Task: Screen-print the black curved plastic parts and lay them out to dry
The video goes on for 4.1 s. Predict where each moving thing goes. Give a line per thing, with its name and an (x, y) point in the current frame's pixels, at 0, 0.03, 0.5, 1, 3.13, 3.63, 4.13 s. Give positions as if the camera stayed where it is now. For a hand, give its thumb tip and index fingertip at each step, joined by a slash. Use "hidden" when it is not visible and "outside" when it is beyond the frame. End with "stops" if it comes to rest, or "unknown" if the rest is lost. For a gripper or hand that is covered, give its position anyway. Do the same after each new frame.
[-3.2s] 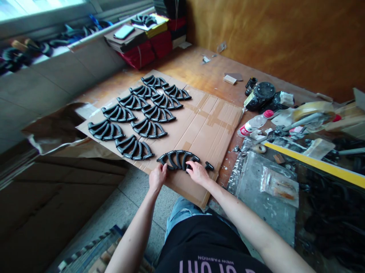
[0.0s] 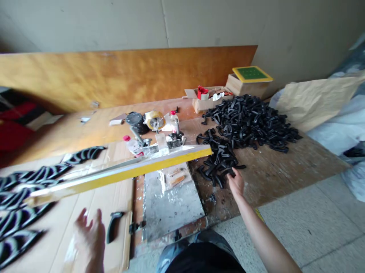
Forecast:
screen-printing frame with yellow edge: (131, 167) (131, 167) (131, 167) hidden (146, 162) (146, 162) (165, 197)
black curved plastic handle: (230, 172) (231, 172) (167, 178) hidden hidden (92, 235) (92, 235)
black curved plastic handle: hidden hidden hidden hidden (198, 167) (174, 175) hidden
right hand: (227, 173)/(230, 167) (226, 172)/(229, 166) (170, 179)/(167, 181) (190, 153)/(189, 151) (193, 173)/(191, 173) (179, 176)/(175, 174) (190, 156)/(187, 152)

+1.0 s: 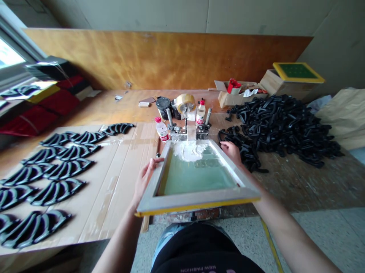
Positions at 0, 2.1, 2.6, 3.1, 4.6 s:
screen-printing frame with yellow edge: hidden (189, 143) (189, 143) (195, 180) (197, 157)
black curved plastic handle: hidden (221, 160) (197, 163) hidden hidden
right hand: (218, 145)/(216, 143) (215, 165)/(213, 165) (202, 165)/(199, 162) (218, 148)/(214, 144) (216, 135)/(215, 132)

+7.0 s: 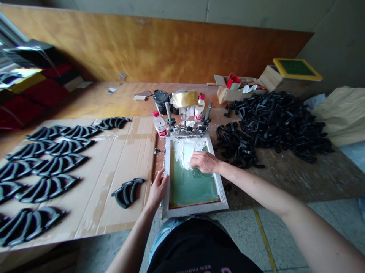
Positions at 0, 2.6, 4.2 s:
small ink squeegee: (191, 160) (191, 127) (191, 127)
left hand: (168, 175)/(166, 169) (155, 161)/(163, 160) unknown
right hand: (194, 163)/(193, 164) (215, 149)/(210, 148) (214, 135)/(213, 134)

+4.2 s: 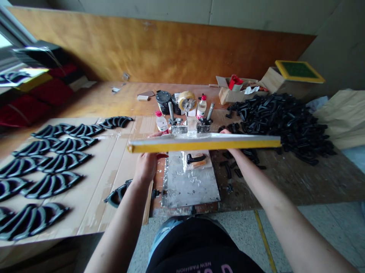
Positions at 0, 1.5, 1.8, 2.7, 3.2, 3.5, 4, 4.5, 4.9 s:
screen-printing frame with yellow edge: hidden (196, 137) (196, 168) (194, 175) (196, 175) (202, 134) (215, 130) stops
small ink squeegee: (192, 124) (192, 124) (192, 124) (193, 156) (192, 131) (191, 123) stops
black curved plastic handle: hidden (192, 159) hidden hidden hidden (195, 159) (159, 183) (95, 216) (95, 215)
black curved plastic handle: hidden hidden hidden hidden hidden hidden hidden (239, 169) (194, 158)
right hand: (216, 136)/(214, 134) (195, 163)/(190, 160) unknown

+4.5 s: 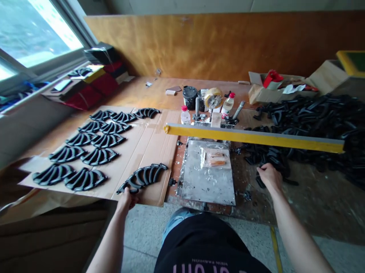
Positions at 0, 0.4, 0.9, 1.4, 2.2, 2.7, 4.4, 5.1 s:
screen-printing frame with yellow edge: (242, 136) (242, 136) (242, 136) (242, 136) (242, 136) (242, 136) (242, 136) (211, 173)
black curved plastic handle: (153, 173) (153, 173) (153, 173) (145, 173) (149, 167) (146, 160) (151, 123) (151, 123)
black curved plastic handle: (146, 175) (146, 175) (146, 175) (137, 174) (141, 166) (138, 159) (146, 123) (146, 123)
black curved plastic handle: (139, 177) (139, 177) (139, 177) (130, 176) (134, 166) (132, 157) (142, 123) (142, 123)
black curved plastic handle: (133, 182) (133, 182) (133, 182) (125, 179) (127, 168) (125, 158) (138, 123) (138, 123)
black curved plastic handle: (125, 188) (125, 187) (123, 186) (119, 184) (119, 171) (118, 160) (132, 124) (132, 124)
black curved plastic handle: (262, 177) (213, 156) stops
left hand: (130, 188)/(137, 194) (133, 186)/(130, 191) (144, 184)/(140, 178) (140, 182)/(140, 175) (143, 176)/(140, 170) (142, 168)/(138, 163) (167, 151)/(162, 148) (189, 166)/(185, 158)
right hand: (258, 168)/(260, 168) (221, 161)/(213, 158) (170, 173)/(166, 172) (147, 177)/(151, 174) (144, 173)/(145, 170) (141, 171)/(141, 163) (271, 168)/(279, 167) (226, 141)/(227, 128)

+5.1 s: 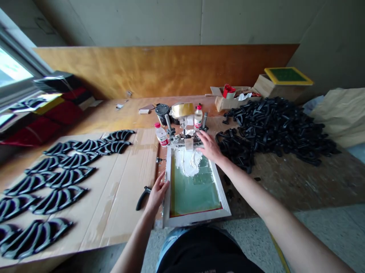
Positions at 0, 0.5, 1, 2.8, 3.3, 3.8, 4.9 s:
screen-printing frame with yellow edge: (195, 182) (193, 182) (194, 182) (191, 143) (194, 181) (191, 180) (187, 143)
small ink squeegee: (189, 143) (191, 167) (190, 163) (186, 132) (186, 132) (190, 168) (189, 132)
left hand: (169, 181)/(165, 173) (169, 181)/(168, 177) (169, 181)/(166, 176) (143, 144)/(155, 145) (168, 180)/(165, 173) (169, 181)/(167, 175) (172, 163)/(177, 163)
right hand: (199, 148)/(198, 137) (195, 168)/(193, 170) (191, 166)/(188, 164) (193, 171)/(188, 167) (197, 147)/(195, 136) (195, 171)/(194, 174) (196, 170)/(195, 166)

